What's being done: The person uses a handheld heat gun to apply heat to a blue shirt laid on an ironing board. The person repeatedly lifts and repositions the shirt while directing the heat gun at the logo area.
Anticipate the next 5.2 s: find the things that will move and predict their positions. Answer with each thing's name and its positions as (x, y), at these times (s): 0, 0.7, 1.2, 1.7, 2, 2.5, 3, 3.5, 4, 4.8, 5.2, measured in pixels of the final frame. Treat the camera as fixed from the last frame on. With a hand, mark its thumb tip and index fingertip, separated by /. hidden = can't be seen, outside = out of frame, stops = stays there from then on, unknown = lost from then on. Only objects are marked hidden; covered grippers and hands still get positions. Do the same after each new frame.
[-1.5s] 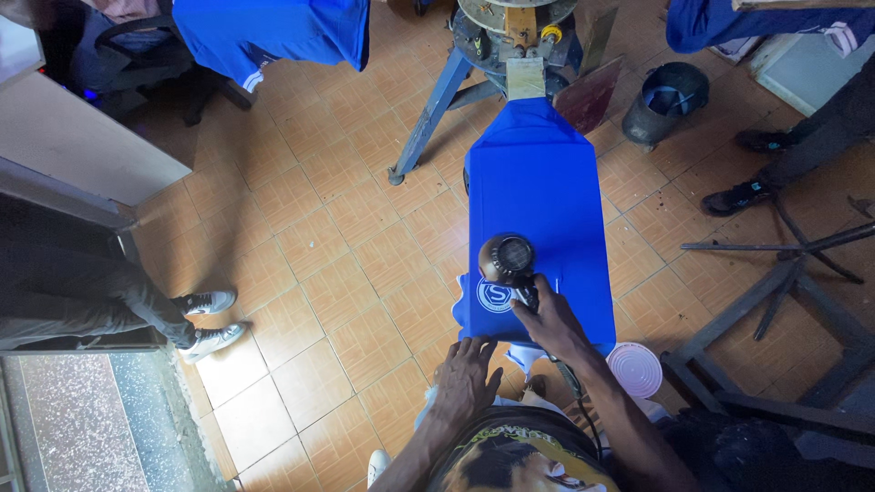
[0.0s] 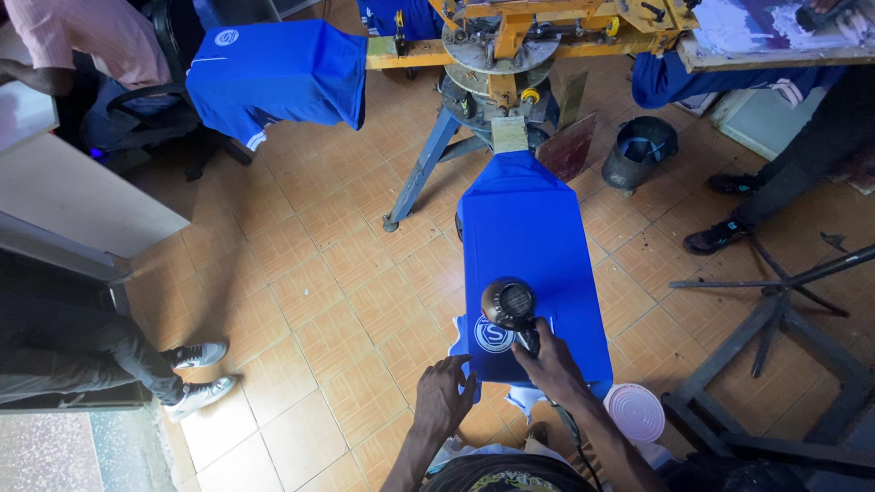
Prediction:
blue shirt with white logo on board: (530, 273) (530, 273) (530, 273) (530, 273) (530, 273) (530, 273) (530, 273) (501, 269) (276, 105) stops
yellow rotating printing carousel: (500, 44) (500, 44) (500, 44) (500, 44) (500, 44) (500, 44) (500, 44) (491, 66) (495, 89) stops
left hand: (473, 372)/(471, 358) (467, 367)/(463, 354) (464, 367)/(458, 350) (466, 371)/(462, 356) (468, 377)/(463, 363) (470, 377)/(465, 363) (514, 375)/(499, 335) (507, 392)/(494, 346) (481, 379)/(478, 359) (497, 367)/(498, 364) (504, 374)/(498, 379)
right hand: (511, 345)/(522, 332) (496, 348)/(503, 331) (518, 372)/(520, 360) (512, 373)/(514, 358) (511, 350)/(522, 336) (513, 363)/(525, 347) (546, 340)/(560, 330) (555, 346)/(562, 328) (534, 350)/(539, 341) (570, 357)/(580, 333) (578, 357)/(587, 340)

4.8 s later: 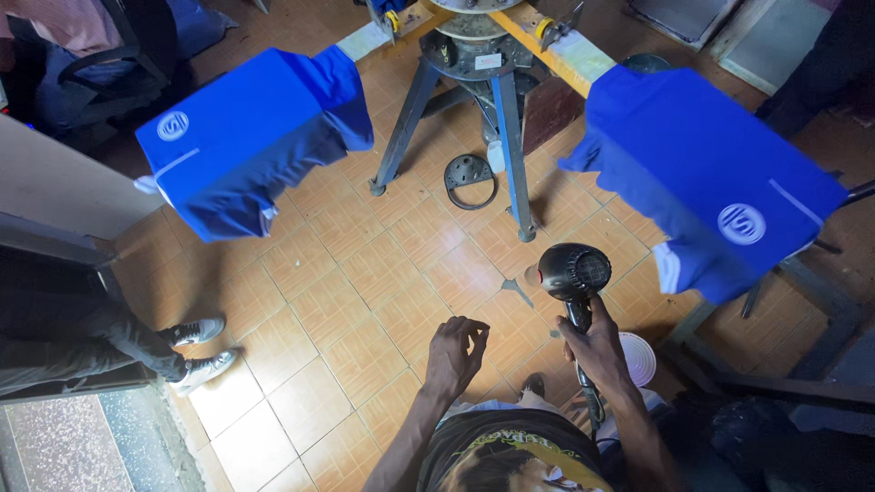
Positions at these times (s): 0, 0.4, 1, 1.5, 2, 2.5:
blue shirt with white logo on board: (704, 171) (704, 171) (530, 228) (530, 230) (539, 231) (540, 224)
left hand: (486, 333)/(487, 330) (493, 339)/(487, 344) (494, 353)/(496, 339) (484, 359)/(486, 346) (485, 368)/(489, 353) (511, 361)/(511, 347)
right hand: (559, 319)/(570, 293) (567, 318)/(577, 300) (538, 321)/(549, 302) (523, 314)/(537, 297) (509, 321)/(518, 307) (540, 326)/(554, 309)

